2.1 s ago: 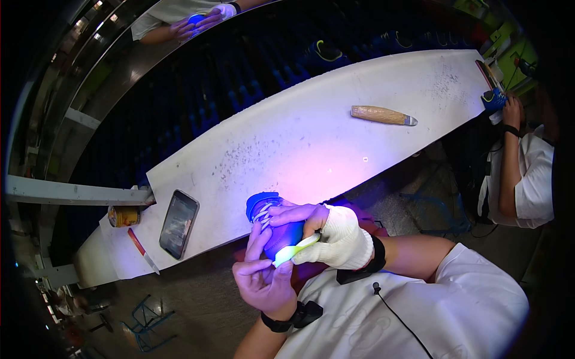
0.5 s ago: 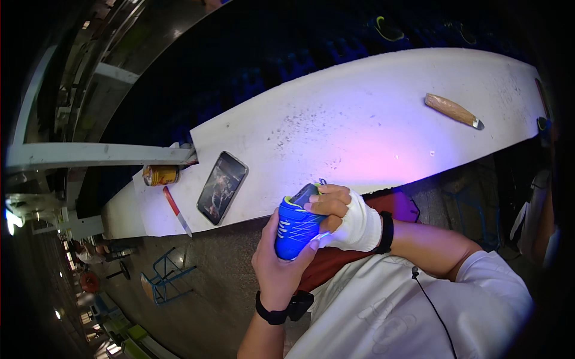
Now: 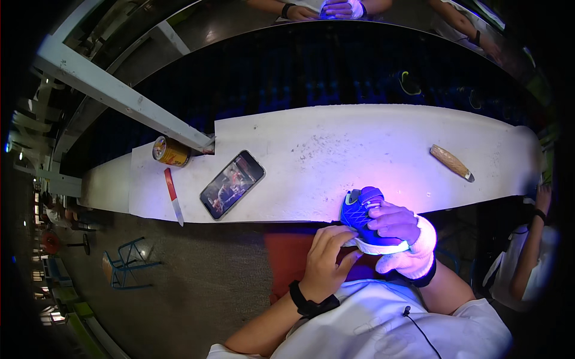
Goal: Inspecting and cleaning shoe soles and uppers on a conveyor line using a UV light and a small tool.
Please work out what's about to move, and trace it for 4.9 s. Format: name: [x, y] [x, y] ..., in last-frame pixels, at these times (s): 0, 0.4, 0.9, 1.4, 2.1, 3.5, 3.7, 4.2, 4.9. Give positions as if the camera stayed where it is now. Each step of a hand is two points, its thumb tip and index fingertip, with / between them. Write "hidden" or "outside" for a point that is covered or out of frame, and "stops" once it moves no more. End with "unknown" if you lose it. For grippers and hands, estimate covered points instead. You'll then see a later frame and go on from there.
blue sneaker upper: [370, 220] [370, 215] [379, 214] [373, 186] [333, 185] [357, 224] [334, 229] [333, 221] [340, 222]
white and lime shoe sole: [377, 248] [387, 247] [392, 242] [379, 206] [362, 176] [365, 246] [343, 249] [345, 234] [352, 236]
left hand: [355, 251]/[353, 228] [377, 248]/[365, 245] [383, 245]/[370, 235] [356, 235]/[353, 192] [352, 206]/[327, 175] [369, 268]/[359, 214] [349, 255]/[328, 227] [334, 244]/[305, 223] [339, 242]/[320, 227]
right hand: [369, 275]/[377, 234] [379, 270]/[383, 229] [389, 256]/[397, 235] [417, 174]/[397, 183] [355, 139]/[348, 150] [366, 253]/[372, 193] [345, 255]/[349, 204] [359, 233]/[359, 197] [371, 229]/[368, 205]

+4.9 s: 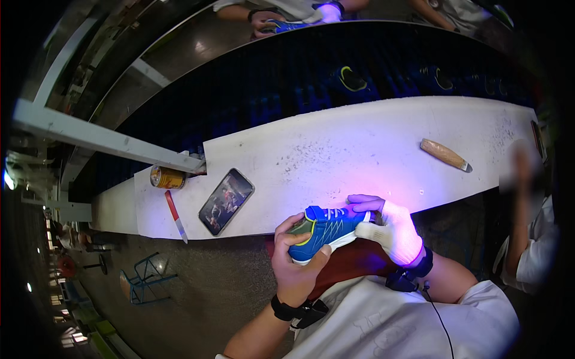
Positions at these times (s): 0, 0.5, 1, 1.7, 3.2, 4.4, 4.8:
blue sneaker upper: [349, 81] [349, 81] [349, 81] [316, 86] [335, 212] [342, 236] [336, 234]
white and lime shoe sole: hidden hidden outside outside [398, 205] [339, 255] [340, 260]
left hand: [326, 249]/[304, 237] [319, 251]/[335, 244] [267, 259]/[279, 265] [345, 73]/[309, 82] [357, 215]/[339, 192] [331, 270]/[308, 260] [334, 272]/[312, 252]

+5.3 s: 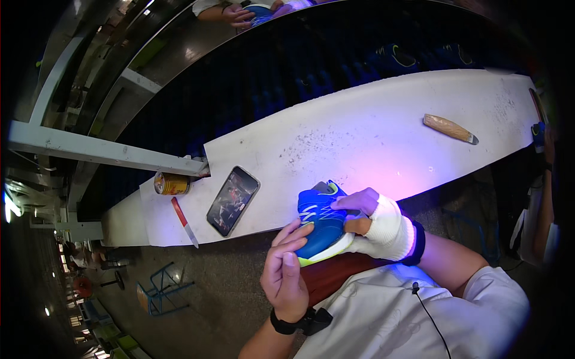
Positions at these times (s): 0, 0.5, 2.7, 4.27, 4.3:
blue sneaker upper: [321, 220] [309, 228] [392, 197] [321, 167] [326, 163]
white and lime shoe sole: [329, 251] [314, 255] [402, 220] [334, 156] [339, 153]
left hand: [293, 258]/[304, 242] [329, 275]/[300, 243] [395, 225]/[379, 214] [349, 179]/[323, 160] [350, 176]/[323, 157]
right hand: [343, 246]/[343, 228] [333, 251]/[337, 228] [406, 231]/[406, 203] [301, 134]/[305, 142] [303, 129]/[306, 137]

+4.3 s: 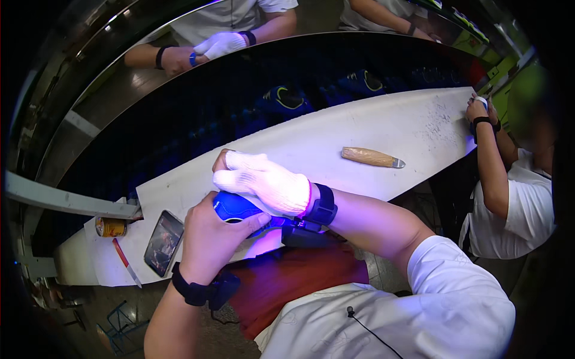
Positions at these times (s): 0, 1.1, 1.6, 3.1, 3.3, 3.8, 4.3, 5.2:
blue sneaker upper: [241, 208] [266, 250] hidden hidden hidden hidden hidden hidden
white and lime shoe sole: [253, 197] [283, 270] hidden hidden hidden hidden hidden hidden
blue sneaker upper: [283, 100] [283, 100] [283, 100] [228, 108] [240, 109] [238, 159] [202, 252] [184, 306]
white and lime shoe sole: hidden outside outside outside outside outside [341, 1] [298, 256]
left hand: [265, 218]/[240, 201] [290, 295]/[228, 246] [246, 288]/[262, 289] [267, 114]/[231, 115] [272, 96]/[237, 109] [253, 143]/[258, 142] [264, 210]/[242, 190] [268, 259]/[255, 261]
right hand: [215, 178]/[220, 185] [295, 246]/[269, 217] unknown

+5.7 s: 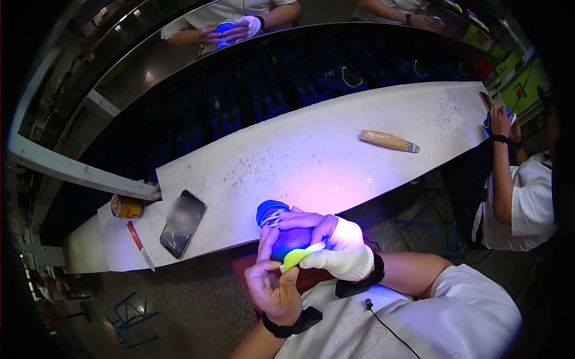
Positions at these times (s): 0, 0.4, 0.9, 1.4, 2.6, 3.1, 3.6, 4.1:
blue sneaker upper: [283, 231] [283, 234] [281, 233] [269, 243] [262, 249] [310, 222] [304, 222] [323, 206]
white and lime shoe sole: [301, 255] [301, 259] [294, 262] [278, 271] [275, 272] [327, 250] [330, 249] [344, 222]
left hand: [296, 269]/[273, 263] [289, 271]/[270, 268] [281, 277]/[262, 261] [244, 275]/[244, 263] [267, 273]/[242, 238] [316, 252]/[301, 242] [323, 250]/[304, 247] [332, 233]/[320, 222]
right hand: [301, 260]/[312, 245] [300, 268]/[315, 247] [294, 276]/[296, 252] [285, 271]/[288, 250] [281, 262]/[291, 241] [318, 277]/[313, 235] [326, 279]/[318, 239] [350, 228]/[339, 206]

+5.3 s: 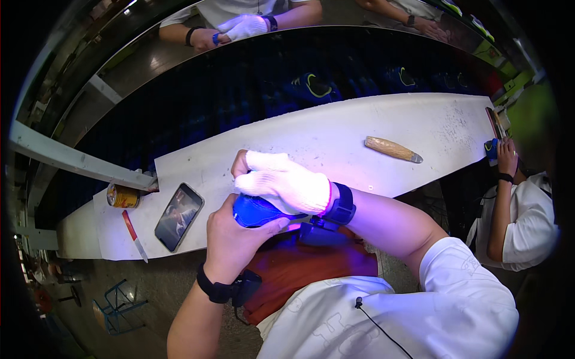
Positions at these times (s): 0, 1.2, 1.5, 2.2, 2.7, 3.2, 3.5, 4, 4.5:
blue sneaker upper: [261, 211] [278, 236] [301, 232] hidden hidden hidden hidden hidden hidden
white and lime shoe sole: [277, 199] [298, 251] [320, 250] hidden hidden hidden hidden hidden hidden
blue sneaker upper: [311, 87] [311, 87] [311, 87] [311, 87] [275, 89] [298, 111] [287, 187] [297, 165] [274, 216]
white and lime shoe sole: hidden outside outside outside outside outside outside [363, 183] [348, 198]
left hand: [284, 219]/[258, 202] [296, 256]/[275, 232] [300, 257]/[281, 226] [256, 246]/[263, 248] [296, 83]/[257, 91] [290, 102]/[291, 104] [279, 190]/[271, 168] [318, 167]/[299, 162] [306, 219]/[287, 200]
right hand: [239, 182]/[243, 184] [297, 256]/[285, 203] [325, 223]/[306, 206] outside outside outside outside [385, 168]/[389, 160] [355, 206]/[361, 190]

